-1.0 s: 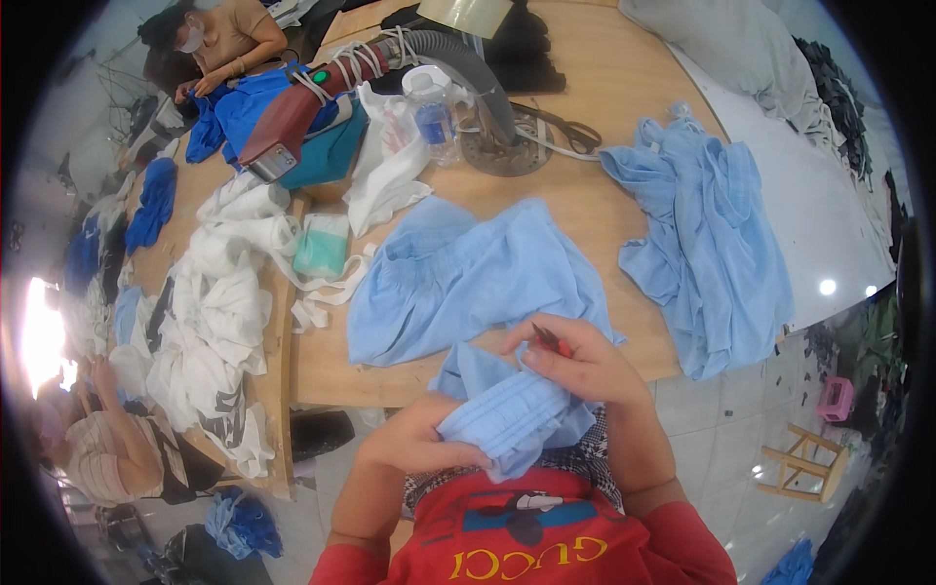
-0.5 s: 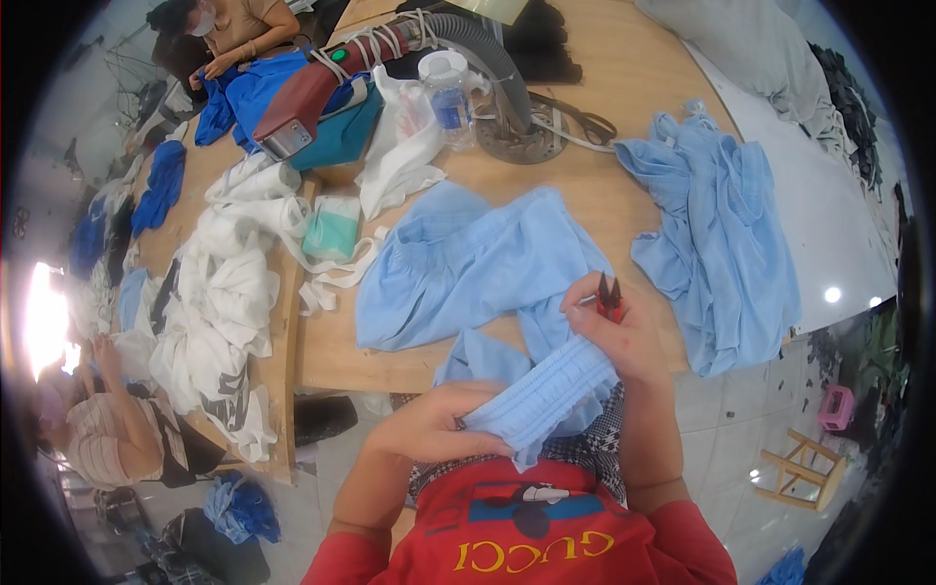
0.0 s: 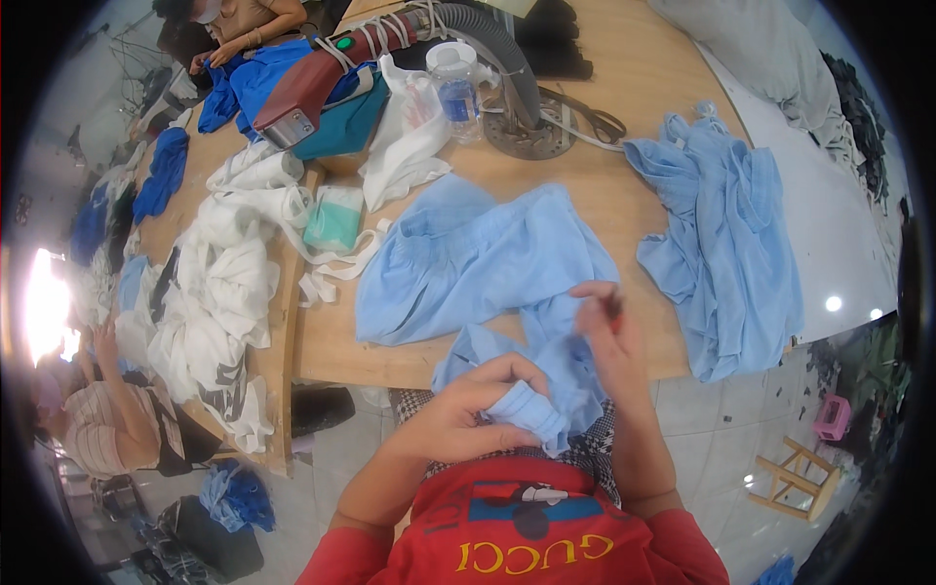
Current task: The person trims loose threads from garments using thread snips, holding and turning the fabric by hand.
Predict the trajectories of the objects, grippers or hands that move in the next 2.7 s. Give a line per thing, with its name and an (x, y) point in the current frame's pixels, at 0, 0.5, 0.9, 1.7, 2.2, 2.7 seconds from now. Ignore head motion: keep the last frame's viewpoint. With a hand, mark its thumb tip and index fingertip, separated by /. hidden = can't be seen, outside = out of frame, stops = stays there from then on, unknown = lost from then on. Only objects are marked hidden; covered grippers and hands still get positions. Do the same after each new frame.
light blue garment with elastic waistband: (529, 388) (530, 370) (528, 370) (528, 368) (530, 357) (493, 332)
red thread snips: (611, 310) (580, 405) (575, 407) (586, 400) (576, 290) hidden
left hand: (527, 442)/(543, 421) (523, 410)/(535, 393) (518, 413)/(530, 397) (528, 411)/(538, 392) (493, 358)/(474, 337) (426, 295)/(416, 275)
right hand: (581, 312)/(570, 301) (569, 415)/(557, 374) (569, 416)/(556, 380) (566, 411)/(563, 370) (566, 304)/(568, 261) (426, 180)/(411, 151)

